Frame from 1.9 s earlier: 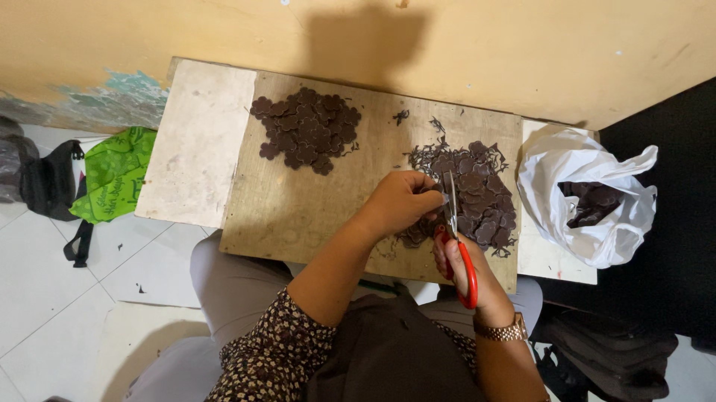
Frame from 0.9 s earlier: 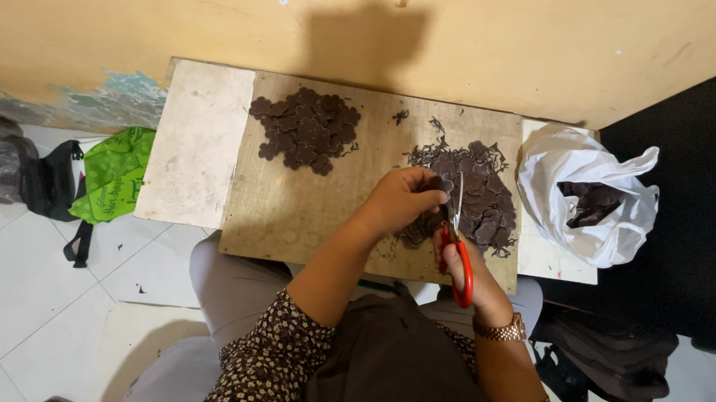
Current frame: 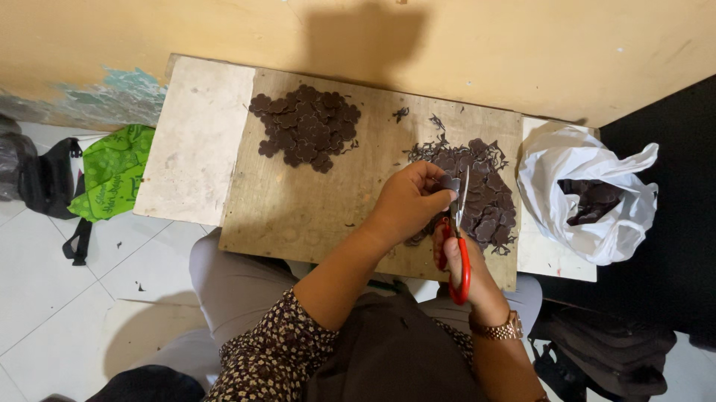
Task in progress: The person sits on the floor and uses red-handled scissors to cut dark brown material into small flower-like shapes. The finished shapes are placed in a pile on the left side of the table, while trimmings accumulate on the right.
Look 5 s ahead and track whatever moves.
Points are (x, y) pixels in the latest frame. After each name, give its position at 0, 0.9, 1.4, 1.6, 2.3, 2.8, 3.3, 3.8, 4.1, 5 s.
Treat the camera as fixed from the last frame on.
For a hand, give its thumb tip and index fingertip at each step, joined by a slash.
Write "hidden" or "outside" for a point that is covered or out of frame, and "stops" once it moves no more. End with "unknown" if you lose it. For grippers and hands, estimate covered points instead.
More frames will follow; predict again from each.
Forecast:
brown flower cutout: (449, 185) (448, 190) (450, 188) (451, 188) (450, 188) (449, 188) (450, 196) (449, 195) (449, 194) (453, 206)
left hand: (451, 196)/(446, 185) (446, 205)/(445, 167) (450, 203)/(443, 166) (451, 203)/(443, 166) (448, 202)/(438, 170) (448, 201)/(439, 174) (449, 200)/(445, 196) (450, 202)/(447, 200) (450, 201)/(446, 199) (452, 205)/(446, 205)
right hand: (453, 241)/(438, 250) (452, 247)/(440, 251) (455, 252)/(441, 252) (455, 253)/(441, 253) (455, 250)/(439, 248) (452, 248)/(439, 248) (453, 255)/(435, 250) (459, 252)/(437, 250) (459, 250)/(437, 247) (451, 243)/(432, 235)

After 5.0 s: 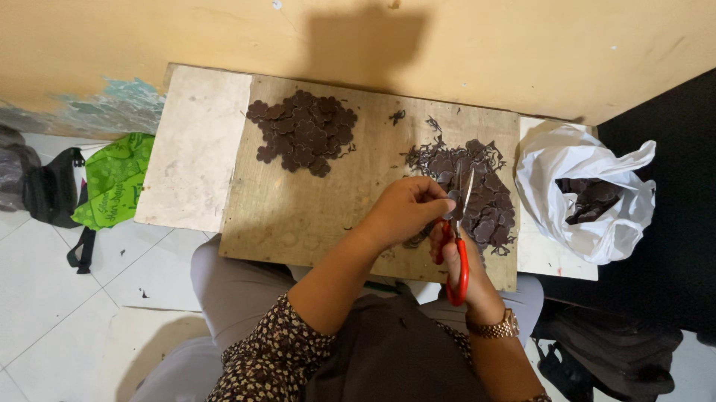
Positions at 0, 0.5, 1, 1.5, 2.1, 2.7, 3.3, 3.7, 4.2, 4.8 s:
brown flower cutout: (452, 207) (453, 203) (450, 201) (445, 198) (440, 197) (437, 202) (436, 199) (428, 193) (396, 188) (293, 145)
left hand: (450, 206)/(445, 206) (450, 205)/(444, 205) (447, 204)/(444, 200) (444, 195)/(442, 195) (441, 194)/(438, 196) (440, 196)/(439, 199) (441, 200)/(439, 199) (435, 200)/(435, 198) (405, 193)/(404, 182) (323, 159)/(280, 135)
right hand: (450, 244)/(432, 237) (452, 239)/(437, 243) (453, 237)/(437, 246) (450, 236)/(436, 248) (449, 241)/(440, 253) (448, 240)/(443, 257) (447, 243)/(446, 263) (438, 243)/(442, 258) (431, 236)/(429, 240) (432, 226)/(428, 242)

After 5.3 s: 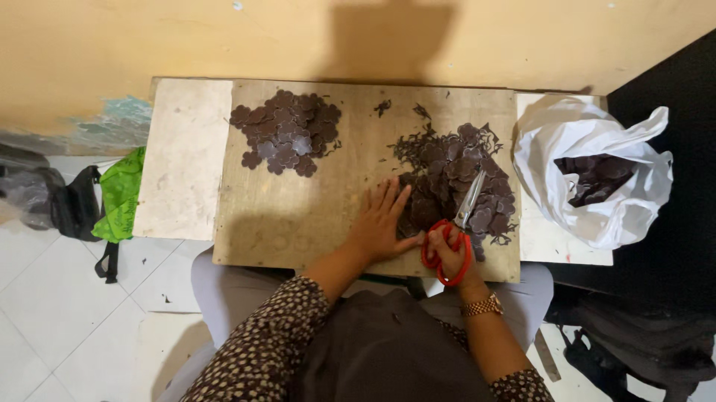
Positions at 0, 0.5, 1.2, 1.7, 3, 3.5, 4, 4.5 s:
red-handled scissors: (458, 228) (502, 241) (484, 229) (495, 218) (613, 185) (602, 191) (492, 189) (467, 194)
brown piece with flower outline: hidden hidden hidden (462, 171) (494, 175) (485, 172) (464, 128) (459, 130)
heap of brown pieces and trimmings: (455, 184) (462, 178) (464, 174) (468, 209) stops
left hand: (424, 239)/(408, 180) (430, 212)/(425, 175) (446, 211)/(450, 192) (450, 172)/(451, 166) (467, 173)/(473, 163) (472, 181)/(474, 167) (450, 137)/(445, 134) (456, 149)/(444, 145)
right hand: (432, 223)/(431, 238) (478, 233)/(476, 246) (458, 213)/(452, 232) (469, 199)/(459, 214) (517, 179)/(544, 182) (513, 177)/(536, 186) (446, 200)/(455, 200) (438, 210)/(429, 207)

